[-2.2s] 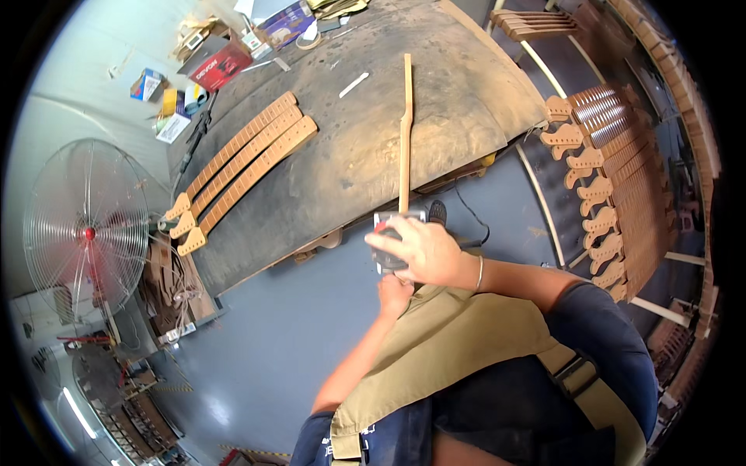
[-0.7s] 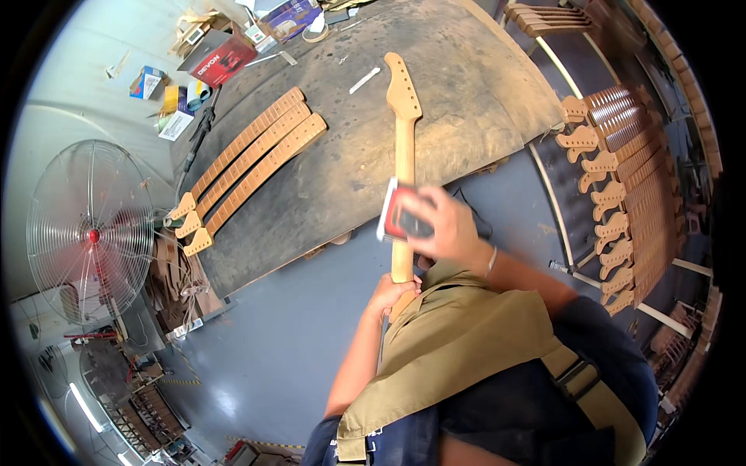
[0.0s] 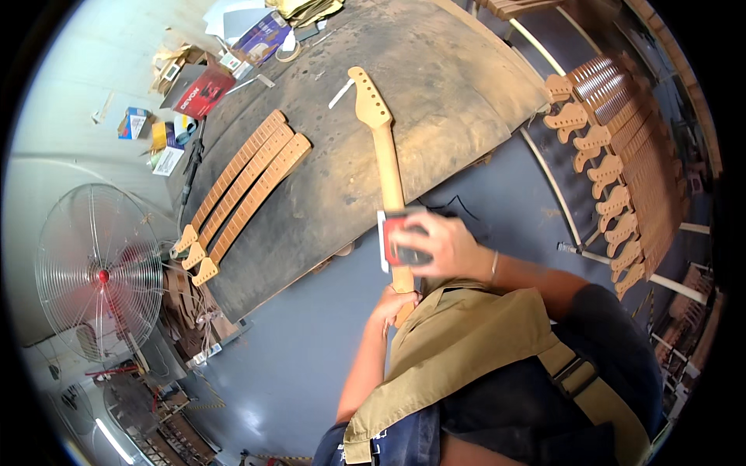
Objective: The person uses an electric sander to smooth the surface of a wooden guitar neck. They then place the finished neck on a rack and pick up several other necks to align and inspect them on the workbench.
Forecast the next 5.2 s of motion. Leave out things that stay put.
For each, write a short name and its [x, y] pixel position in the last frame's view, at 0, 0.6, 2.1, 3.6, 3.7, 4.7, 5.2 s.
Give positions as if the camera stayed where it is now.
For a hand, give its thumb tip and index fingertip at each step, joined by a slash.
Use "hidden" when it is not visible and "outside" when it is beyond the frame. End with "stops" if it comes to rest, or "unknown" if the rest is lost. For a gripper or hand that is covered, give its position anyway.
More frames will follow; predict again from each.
red and black electric sander: [402, 241] [392, 226] [388, 217] [504, 142] [498, 139] [405, 91] [407, 90]
pale wooden guitar neck: [392, 189] [383, 186] [396, 180] [361, 173] [362, 175] [359, 193] [360, 192]
left hand: [419, 296]/[417, 292] [411, 304]/[412, 294] [415, 297]/[411, 287] [374, 177]/[353, 180] [372, 182]/[353, 183] [369, 195]/[356, 191] [369, 194]/[355, 191]
right hand: [411, 264]/[395, 237] [403, 250]/[385, 225] [390, 240]/[374, 212] [510, 144]/[528, 111] [505, 140]/[523, 107] [404, 90]/[417, 55] [411, 89]/[423, 52]

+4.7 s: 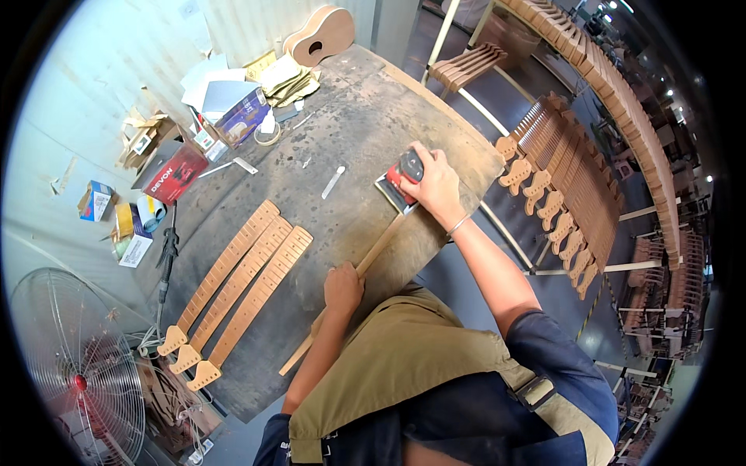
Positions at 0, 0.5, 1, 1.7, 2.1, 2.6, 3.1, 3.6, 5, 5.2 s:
red and black electric sander: [402, 181] [403, 180] [395, 198] [411, 171] [421, 168] [408, 169] [435, 158] [404, 193] [398, 196] [412, 178]
pale wooden guitar neck: [354, 276] [356, 275] [350, 278] [353, 267] [354, 265] [351, 266] [352, 267] [349, 273] [363, 257] [364, 256]
left hand: [364, 276]/[350, 274] [365, 276]/[351, 275] [360, 278]/[347, 275] [366, 267]/[347, 267] [366, 266]/[348, 267] [364, 265]/[345, 267] [367, 267]/[348, 266] [362, 274]/[345, 266] [378, 254]/[363, 246] [378, 254]/[363, 248]
right hand: [400, 180]/[412, 146] [406, 178]/[417, 144] [393, 197]/[401, 163] [408, 177]/[417, 141] [417, 171]/[426, 139] [400, 178]/[413, 143] [421, 163]/[435, 135] [397, 204]/[398, 167] [394, 218]/[392, 174] [407, 194]/[410, 155]

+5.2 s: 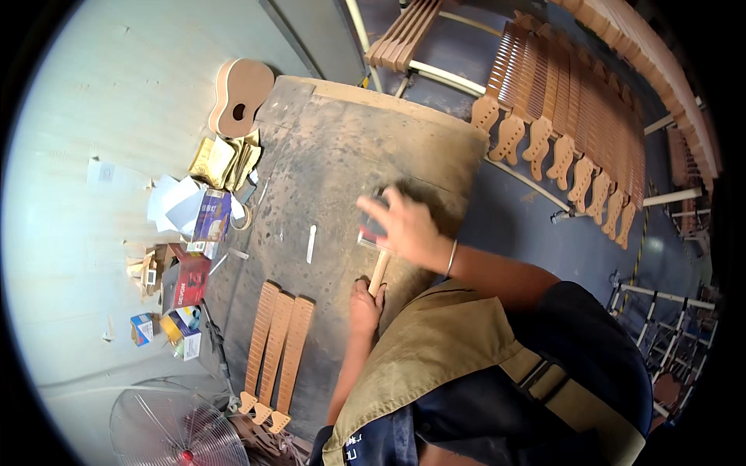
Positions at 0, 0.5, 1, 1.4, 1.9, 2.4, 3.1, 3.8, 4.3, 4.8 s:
red and black electric sander: [375, 223] [382, 185] [411, 194] [418, 187] [425, 185] [372, 233] [357, 247] [354, 295] [367, 226] [355, 243]
pale wooden guitar neck: [372, 294] [374, 292] [374, 290] [374, 289] [358, 307] [365, 314] [375, 316] [375, 318] [372, 306] [373, 309]
left hand: [384, 287]/[368, 285] [385, 286]/[369, 284] [385, 288]/[368, 284] [384, 287]/[368, 280] [373, 310]/[346, 313] [379, 298]/[369, 307] [375, 298]/[376, 301] [368, 298]/[377, 302] [384, 297]/[377, 305] [384, 298]/[374, 308]
right hand: [379, 238]/[362, 201] [385, 190]/[373, 155] [414, 199]/[401, 164] [419, 186]/[412, 151] [427, 184]/[420, 145] [380, 230]/[357, 198] [361, 244]/[333, 217] [362, 291]/[329, 268] [372, 226]/[349, 195] [361, 237]/[339, 204]

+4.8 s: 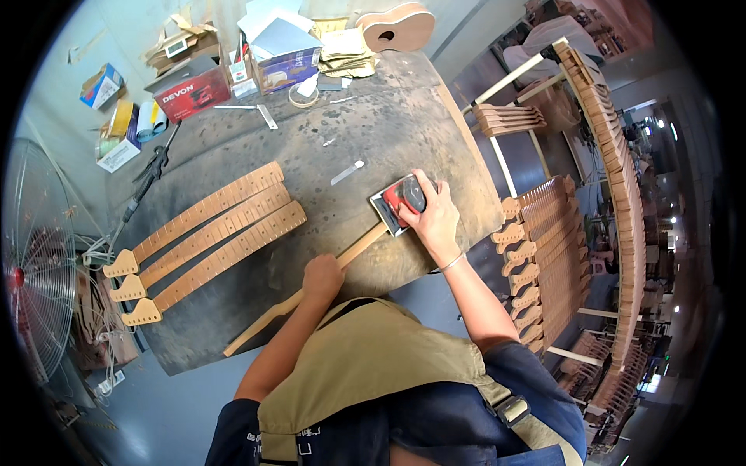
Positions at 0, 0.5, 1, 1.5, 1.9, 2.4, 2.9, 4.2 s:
red and black electric sander: [399, 204] [375, 225] [420, 174] [432, 174] [440, 169] [424, 193] [431, 177] [468, 183]
pale wooden guitar neck: [331, 269] [331, 265] [338, 256] [334, 255] [331, 252] [328, 255] [331, 256] [345, 244]
left hand: [350, 267]/[331, 269] [347, 266]/[325, 271] [354, 253]/[341, 249] [350, 250]/[335, 251] [349, 250]/[332, 251] [347, 250]/[327, 251] [349, 251]/[331, 252] [363, 237]/[359, 221]
right hand: [406, 204]/[421, 169] [377, 227]/[387, 193] [422, 177]/[439, 150] [425, 182]/[445, 154] [430, 175]/[449, 150] [416, 200]/[428, 172] [425, 183]/[437, 154] [458, 191]/[470, 163]

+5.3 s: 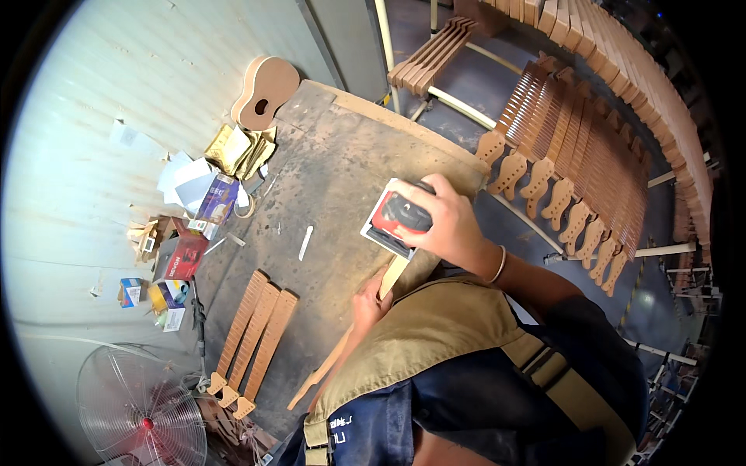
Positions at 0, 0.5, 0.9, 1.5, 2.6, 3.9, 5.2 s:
red and black electric sander: [397, 217] [417, 207] [435, 216] [374, 251] [376, 278] [418, 314] [429, 317]
pale wooden guitar neck: [368, 310] [371, 311] [344, 322] [351, 333] [424, 333] [435, 332] [433, 323]
left hand: [390, 290]/[385, 265] [387, 298]/[383, 269] [370, 293]/[360, 272] [355, 347]/[347, 337] [432, 335]/[437, 336] [446, 334]/[440, 338] [442, 328]/[440, 330]
right hand: [405, 229]/[396, 186] [422, 217]/[416, 178] [441, 220]/[436, 183] [378, 254]/[365, 223] [372, 281]/[347, 267] [441, 322]/[417, 308] [448, 311]/[422, 301]

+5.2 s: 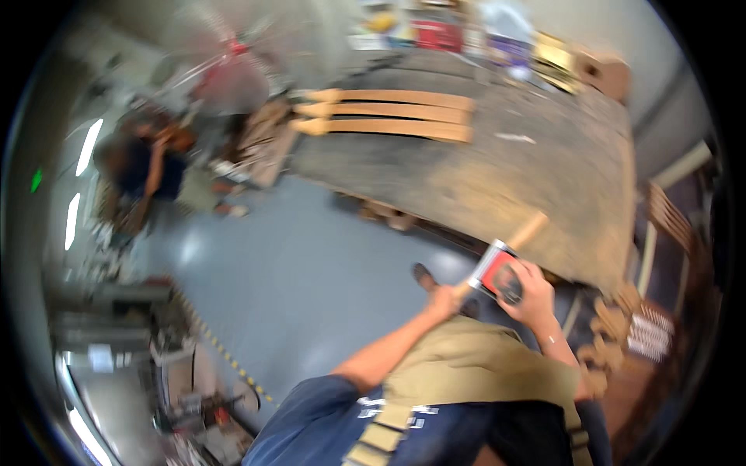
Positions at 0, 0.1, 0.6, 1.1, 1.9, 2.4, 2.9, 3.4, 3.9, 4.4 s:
red and black electric sander: [498, 274] [510, 263] [499, 271] [501, 266] [500, 256] [501, 262] [495, 270] [501, 259] [508, 253] [499, 260]

